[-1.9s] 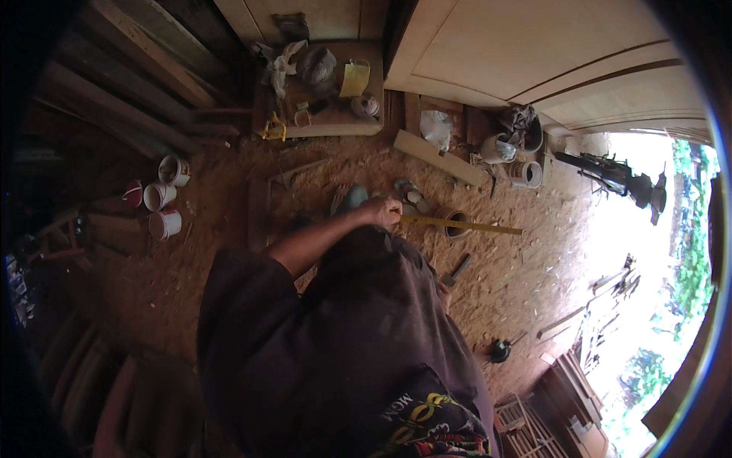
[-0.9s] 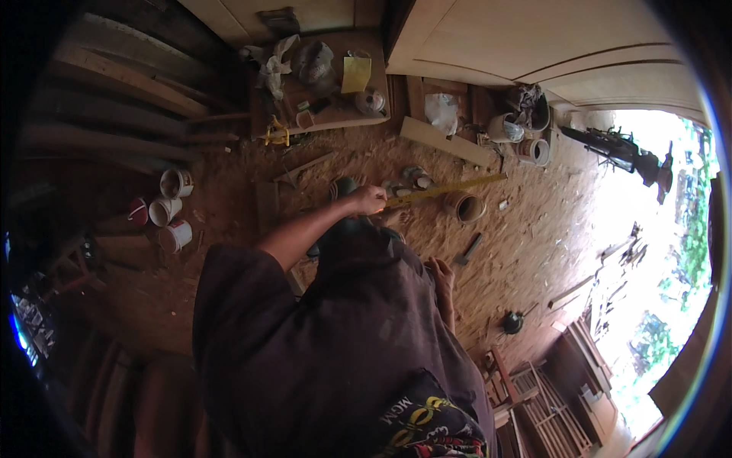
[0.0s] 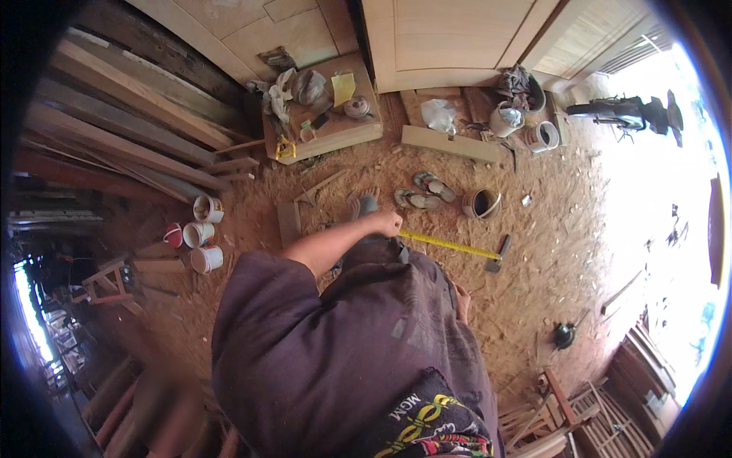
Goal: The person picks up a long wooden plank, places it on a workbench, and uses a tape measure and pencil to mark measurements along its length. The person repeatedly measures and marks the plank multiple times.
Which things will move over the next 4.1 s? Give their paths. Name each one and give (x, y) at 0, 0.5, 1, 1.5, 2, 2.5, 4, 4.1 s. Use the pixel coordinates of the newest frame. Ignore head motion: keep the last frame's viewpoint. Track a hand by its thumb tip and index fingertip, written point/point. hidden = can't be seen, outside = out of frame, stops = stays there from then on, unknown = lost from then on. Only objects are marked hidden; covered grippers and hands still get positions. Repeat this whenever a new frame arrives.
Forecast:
orange tape measure with yellow blade: (398, 231) (422, 256) (421, 244) (399, 218) (390, 209) (415, 238) (464, 415) (464, 417)
left hand: (395, 233)/(394, 231) (420, 256)/(421, 253) (419, 245)/(418, 243) (405, 217)/(405, 218) (396, 209)/(396, 211) (417, 235)/(413, 235) (464, 416)/(462, 412) (465, 419)/(463, 415)
right hand: (452, 280)/(449, 282) (447, 322)/(443, 322) (463, 308)/(459, 307) (458, 282)/(457, 283) (447, 275)/(447, 277) (443, 268)/(435, 263) (413, 451)/(409, 448) (416, 451)/(412, 449)

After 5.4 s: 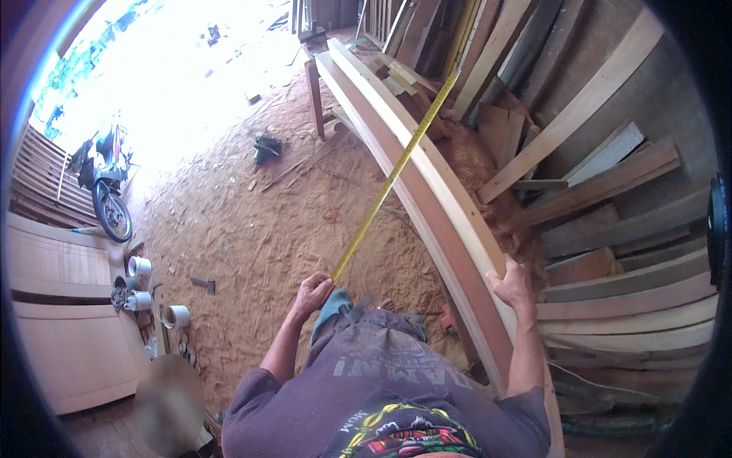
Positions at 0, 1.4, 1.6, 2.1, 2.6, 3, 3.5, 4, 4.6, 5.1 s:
orange tape measure with yellow blade: (328, 284) (414, 231) (446, 240) (462, 230) (460, 223) (423, 210) (356, 139) (343, 49) (335, 50) (334, 49)
long pale wooden plank: (444, 185) (407, 139) stops
left hand: (331, 281)/(331, 284) (415, 232)/(411, 228) (450, 245)/(445, 241) (464, 232)/(459, 228) (461, 227)/(456, 223) (420, 230)/(424, 215) (344, 144)/(362, 141) (335, 53)/(353, 50) (328, 51)/(341, 51) (328, 50)/(338, 52)
right hand: (486, 276)/(496, 253) (542, 431)/(535, 428) (548, 431)/(540, 429) (550, 423)/(542, 422) (549, 423)/(541, 421) (478, 392)/(476, 388) (391, 295)/(385, 300) (377, 232)/(375, 238) (367, 205)/(363, 210) (327, 126)/(326, 133)

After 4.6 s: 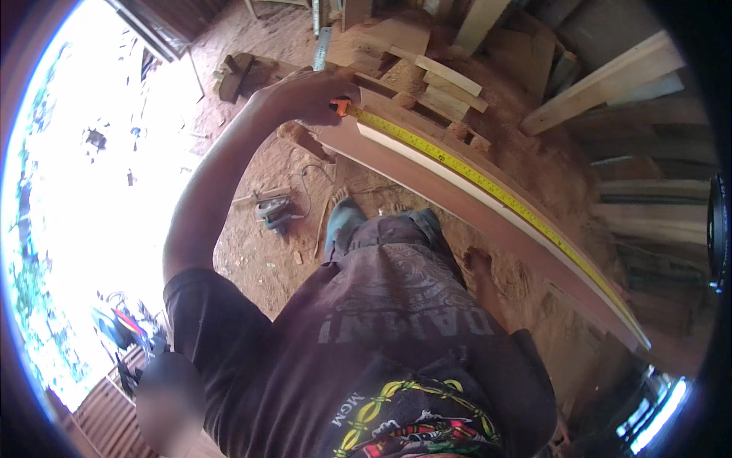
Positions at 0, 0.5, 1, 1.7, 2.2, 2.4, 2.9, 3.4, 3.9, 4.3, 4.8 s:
orange tape measure with yellow blade: (341, 108) (343, 109) (356, 95) (338, 100) (337, 103) (339, 102) (342, 100) (346, 98) stops
dark blue pencil: hidden hidden hidden hidden hidden (273, 141) (466, 169) (448, 119) (442, 109) (447, 110) (437, 109)
left hand: (333, 120)/(351, 102) (339, 123)/(351, 108) (353, 115)/(360, 100) (340, 117)/(351, 100) (338, 118)/(348, 101) (340, 116)/(352, 103) (343, 112)/(352, 103) (345, 107)/(349, 100) (349, 105)/(347, 102) stops
right hand: (469, 244)/(465, 247) (394, 208)/(393, 211) (308, 150)/(311, 147) (293, 93)/(297, 86) (276, 108)/(281, 98) (273, 159)/(276, 149) (456, 165)/(453, 161) (418, 112)/(411, 118) (420, 107)/(432, 88) (453, 107)/(463, 77) (409, 107)/(404, 110)

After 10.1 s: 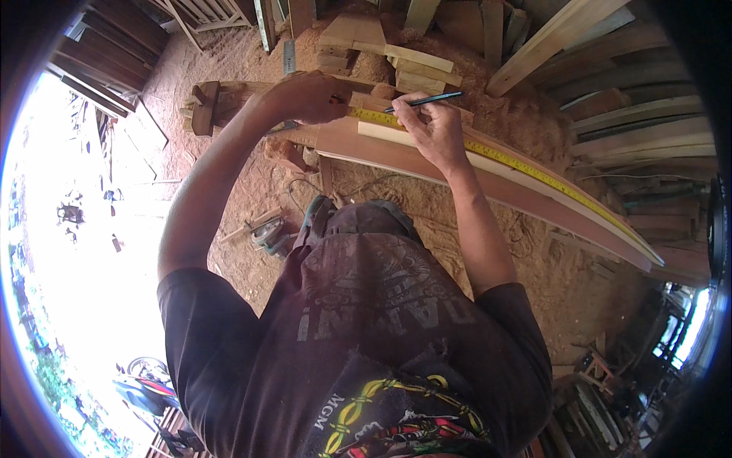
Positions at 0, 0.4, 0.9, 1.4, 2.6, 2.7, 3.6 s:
dark blue pencil: (424, 101) (424, 100) (426, 100) (440, 138) (444, 133) stops
left hand: (343, 107)/(335, 106) (343, 107)/(334, 106) (340, 109)/(333, 106) (342, 110)/(335, 108) (367, 99)/(350, 103) (365, 97)/(346, 105) (346, 94)/(322, 106)
right hand: (397, 104)/(396, 105) (396, 106)/(395, 106) (401, 102)/(397, 100) (421, 124)/(429, 115) (416, 124)/(425, 120) stops

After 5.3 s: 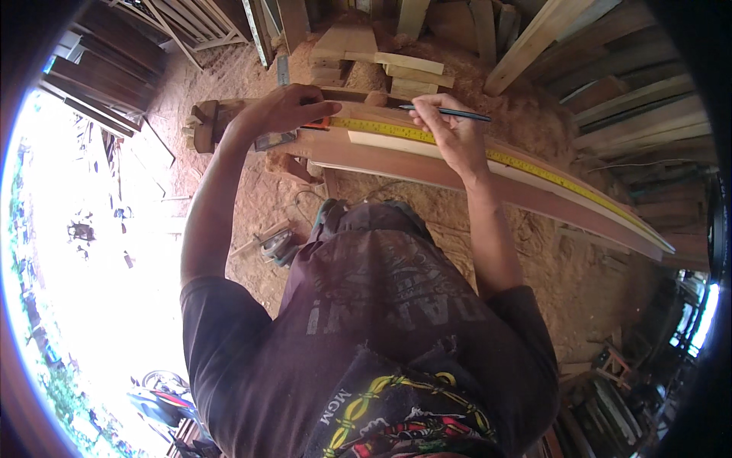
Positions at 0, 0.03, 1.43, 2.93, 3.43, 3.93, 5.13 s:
orange tape measure with yellow blade: (317, 121) (317, 118) (336, 120) (311, 117) (312, 117) (339, 119) (314, 120)
dark blue pencil: (446, 112) (440, 110) (420, 110) (404, 114) (399, 115) (415, 108) (442, 100)
left hand: (339, 107)/(316, 117) (339, 105)/(316, 116) (358, 105)/(337, 113) (333, 102)/(311, 114) (334, 102)/(312, 113) (361, 104)/(340, 108) (326, 92)/(327, 98)
right hand: (426, 102)/(418, 102) (418, 103)/(410, 104) (389, 107)/(387, 109) (375, 121)/(376, 114) (374, 119)/(372, 107) (393, 100)/(389, 89) (420, 88)/(415, 77)

